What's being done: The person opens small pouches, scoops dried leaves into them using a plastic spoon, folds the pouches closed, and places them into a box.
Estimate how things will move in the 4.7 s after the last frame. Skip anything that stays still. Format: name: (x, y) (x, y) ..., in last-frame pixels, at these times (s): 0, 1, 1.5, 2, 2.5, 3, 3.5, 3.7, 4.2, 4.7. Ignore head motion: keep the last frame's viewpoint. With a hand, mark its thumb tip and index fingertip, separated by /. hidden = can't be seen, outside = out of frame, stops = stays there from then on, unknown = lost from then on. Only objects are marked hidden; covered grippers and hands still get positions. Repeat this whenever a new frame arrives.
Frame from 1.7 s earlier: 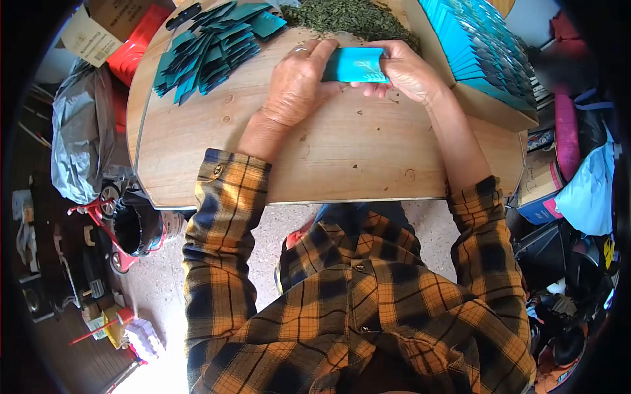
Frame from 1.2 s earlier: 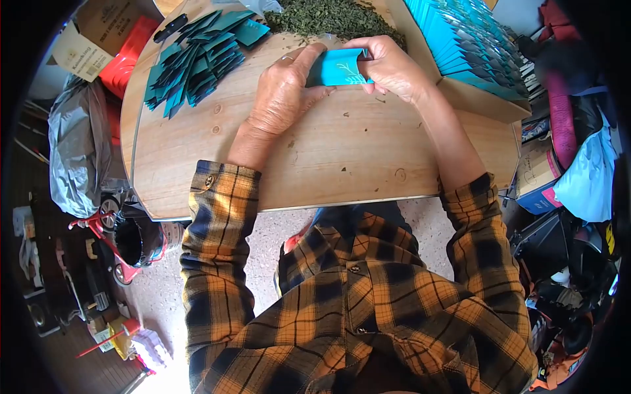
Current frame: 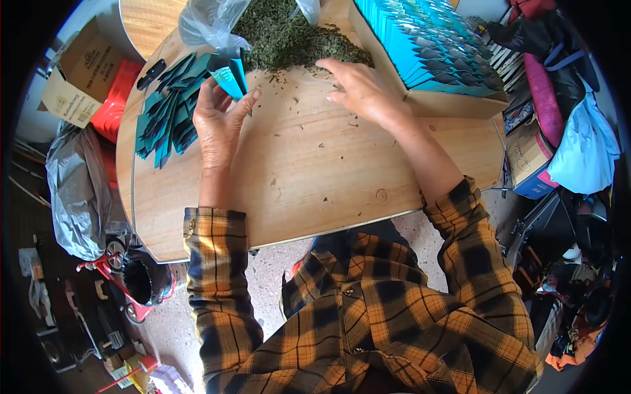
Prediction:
teal pouch: (232, 79) (246, 77) (245, 79) (260, 80) (259, 81) (257, 81) (258, 78) stops
clear plastic spoon: (320, 71) (325, 63) (321, 57) (297, 48) (283, 50) (255, 52) (314, 60) (346, 88) (343, 73) (328, 57)
left hand: (259, 94)/(232, 76) (266, 98)/(237, 80) (265, 99)/(239, 81) (271, 105)/(247, 81) (272, 109)/(243, 82) (271, 110)/(243, 82) (271, 107)/(244, 83) (274, 107)/(246, 84) stops
right hand: (332, 91)/(323, 65) (334, 59)/(334, 56) (333, 57)/(330, 54) (330, 40)/(321, 38) (306, 36)/(305, 35) (277, 38)/(278, 35) (319, 46)/(326, 42) (345, 75)/(358, 83) (343, 70)/(353, 72) (342, 65)/(341, 59)

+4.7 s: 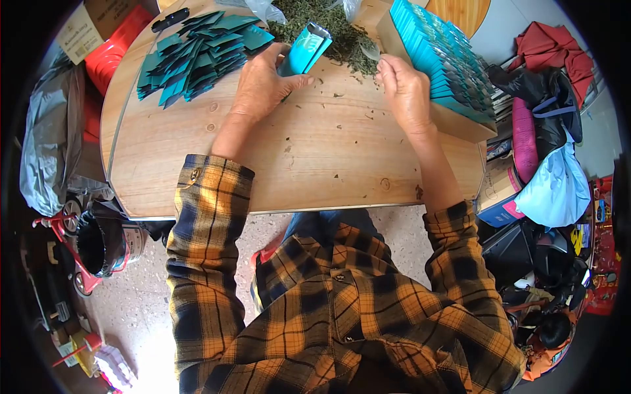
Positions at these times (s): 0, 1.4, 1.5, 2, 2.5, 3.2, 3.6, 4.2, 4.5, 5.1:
clear plastic spoon: (372, 52) (382, 53) (383, 77) (367, 69) (373, 38) (344, 33) (371, 44) (362, 64) (362, 53) (356, 39)
right hand: (382, 63)/(382, 58) (405, 53)/(405, 51) (397, 70)/(396, 73) (376, 64)/(378, 65) (395, 50)/(390, 42) (375, 44)/(367, 32) (391, 51)/(392, 47) (373, 59)/(372, 60) (374, 59)/(373, 54) (386, 44)/(380, 38)

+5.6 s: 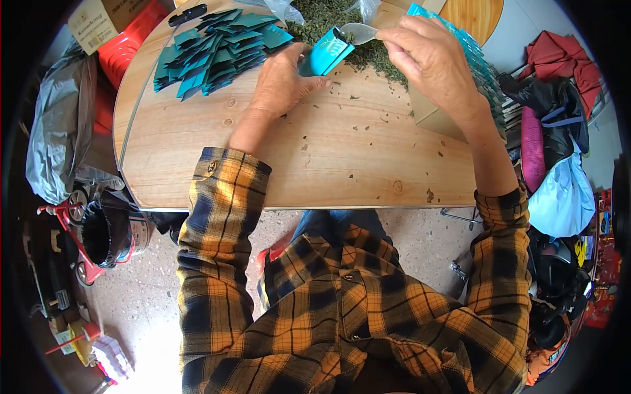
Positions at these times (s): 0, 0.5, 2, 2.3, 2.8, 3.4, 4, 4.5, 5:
teal pouch: (327, 53) (311, 41) (284, 34) (292, 35) (315, 40) (322, 51) (364, 43) (535, 81) (508, 111)
clear plastic spoon: (361, 33) (376, 67) (377, 78) stops
left hand: (324, 82)/(309, 46) (329, 66)/(311, 44) (304, 46)/(287, 27) (313, 53)/(292, 36) (332, 67)/(315, 39) (338, 81)/(314, 44) (337, 94)/(318, 39) (322, 86)/(319, 63) (315, 81)/(314, 68)
right hand: (390, 44)/(383, 33) (397, 77)/(394, 70) (326, 213)/(294, 165) (319, 103)/(315, 73) (338, 51)/(341, 22) (337, 52)/(338, 45) (387, 36)/(387, 33) (570, 88)/(569, 84) (523, 115)/(521, 109)

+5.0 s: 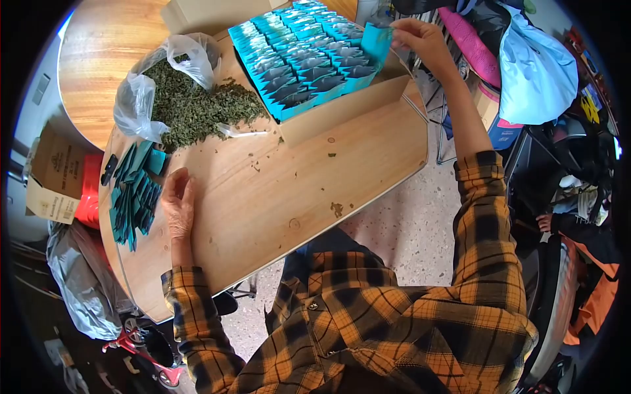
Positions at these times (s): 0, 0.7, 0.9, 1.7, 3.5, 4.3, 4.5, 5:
teal pouch: (377, 44) (359, 39) (357, 39) (360, 41) (359, 41) (358, 41) (358, 42) hidden
right hand: (395, 32)/(389, 27) (374, 41)/(365, 37) (372, 41)/(365, 37) (372, 48)/(369, 41) (370, 47)/(369, 45) (367, 46)/(367, 47) (367, 47)/(368, 48) (369, 51)/(372, 44)

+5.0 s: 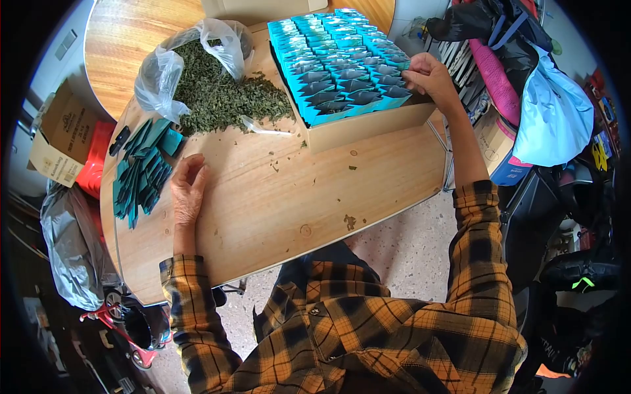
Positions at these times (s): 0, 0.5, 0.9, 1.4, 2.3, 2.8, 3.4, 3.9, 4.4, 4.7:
left hand: (206, 169)/(203, 160) (206, 170)/(202, 160) (205, 169)/(202, 159) (206, 170)/(202, 160) (160, 294)/(157, 276) outside/(128, 382) (139, 391)/(150, 361) (121, 369)/(135, 343) (123, 359)/(138, 344) (114, 333)/(128, 321)
right hand: (405, 73)/(408, 66) (405, 74)/(410, 67) (406, 75)/(412, 69) (407, 76)/(413, 70) (355, 171)/(344, 166) (217, 251)/(210, 249) (194, 193)/(194, 193) (163, 150)/(159, 137) (154, 152)/(151, 139) (152, 146)/(149, 133)

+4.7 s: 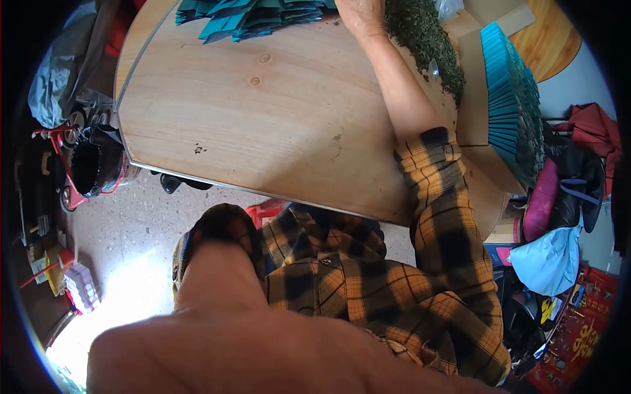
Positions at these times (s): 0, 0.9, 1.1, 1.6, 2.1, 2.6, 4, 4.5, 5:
clear plastic spoon: (436, 75) (436, 75) (436, 75) (436, 75) (436, 75) (436, 75) (436, 75) (434, 77) (445, 62)
teal pouch: outside outside outside outside outside (386, 49) (377, 30) (352, 11) (360, 15)
left hand: outside/(488, 365) (562, 345)/(550, 334) (515, 125)/(502, 145) (377, 44)/(367, 28) (360, 37)/(363, 16) (375, 65)/(386, 18) (401, 76)/(400, 35) (383, 46)/(369, 21) (387, 52)/(373, 21)
right hand: outside outside outside outside outside (437, 59)/(425, 60) (469, 82)/(479, 67) (448, 103)/(443, 101) (461, 96)/(466, 94)

